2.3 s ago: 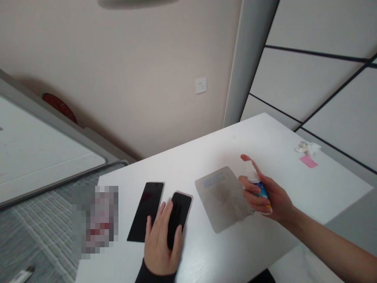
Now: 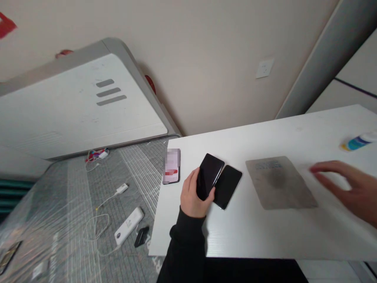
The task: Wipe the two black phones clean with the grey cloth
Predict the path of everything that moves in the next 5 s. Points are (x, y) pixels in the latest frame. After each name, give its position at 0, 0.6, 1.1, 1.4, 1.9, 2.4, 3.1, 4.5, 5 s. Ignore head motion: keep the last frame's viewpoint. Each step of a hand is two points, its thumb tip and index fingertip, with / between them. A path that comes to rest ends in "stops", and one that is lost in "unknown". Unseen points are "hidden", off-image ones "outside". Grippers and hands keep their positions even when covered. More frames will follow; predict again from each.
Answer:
black phone with square corners: (209, 176) (226, 224) (244, 203) (236, 208) (236, 205) (236, 206) (237, 204) (241, 206) (239, 209)
grey cleaning cloth: (280, 182) (280, 182) (278, 181) (256, 189) (251, 184) (252, 186) (256, 183) (242, 212) (255, 190)
left hand: (209, 187)/(198, 169) (221, 234)/(218, 211) (249, 221)/(230, 191) (237, 225)/(217, 198) (236, 225)/(216, 198) (236, 226)/(215, 198) (236, 226)/(215, 198) (233, 221)/(214, 198) (234, 222)/(213, 198)
right hand: (297, 186)/(286, 172) (235, 168)/(227, 165) (289, 173)/(287, 171) (258, 209)/(247, 205) (247, 220)/(235, 200) (250, 213)/(239, 193) (250, 207)/(245, 184) (237, 239)/(231, 205) (235, 227)/(230, 197)

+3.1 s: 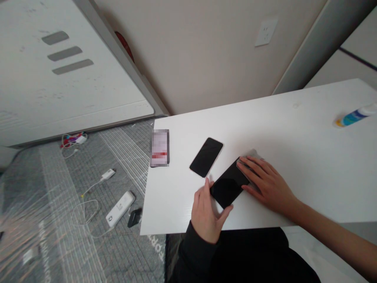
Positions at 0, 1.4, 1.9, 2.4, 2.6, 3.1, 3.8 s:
grey cleaning cloth: (250, 161) (233, 187) (247, 165) (230, 176) (229, 182) (248, 174) (250, 170)
left hand: (227, 203)/(207, 178) (225, 198)/(205, 178) (225, 199)/(204, 179) (223, 198)/(204, 180) (225, 199)/(204, 179) (228, 201)/(206, 177) (227, 199)/(226, 189)
right hand: (242, 185)/(238, 163) (228, 214)/(223, 184) (226, 204)/(222, 176) (225, 206)/(219, 180) (229, 211)/(221, 185) (241, 211)/(231, 186) (256, 190)/(242, 181)

